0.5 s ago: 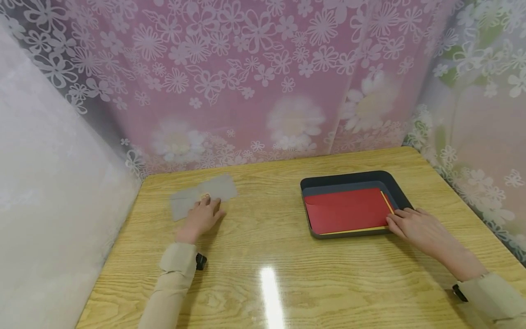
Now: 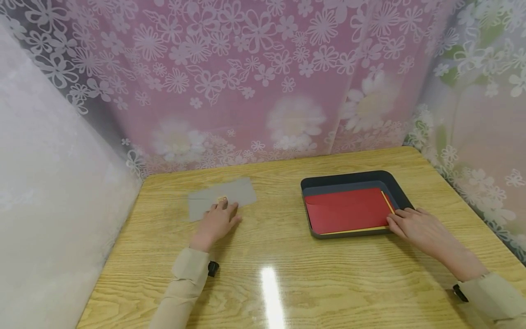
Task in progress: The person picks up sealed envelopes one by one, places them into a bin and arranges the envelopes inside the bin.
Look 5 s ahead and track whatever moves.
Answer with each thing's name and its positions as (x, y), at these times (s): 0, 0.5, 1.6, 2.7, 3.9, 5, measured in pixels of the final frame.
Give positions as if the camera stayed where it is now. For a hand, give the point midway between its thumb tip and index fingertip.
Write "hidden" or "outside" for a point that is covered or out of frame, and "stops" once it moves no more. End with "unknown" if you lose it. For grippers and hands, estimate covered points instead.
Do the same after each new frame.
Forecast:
gray envelope with gold seal: (222, 199) (239, 202) (250, 204) (257, 197) (346, 181) (352, 211)
left hand: (246, 210) (262, 216) (250, 199) (255, 181) (333, 162) (346, 197)

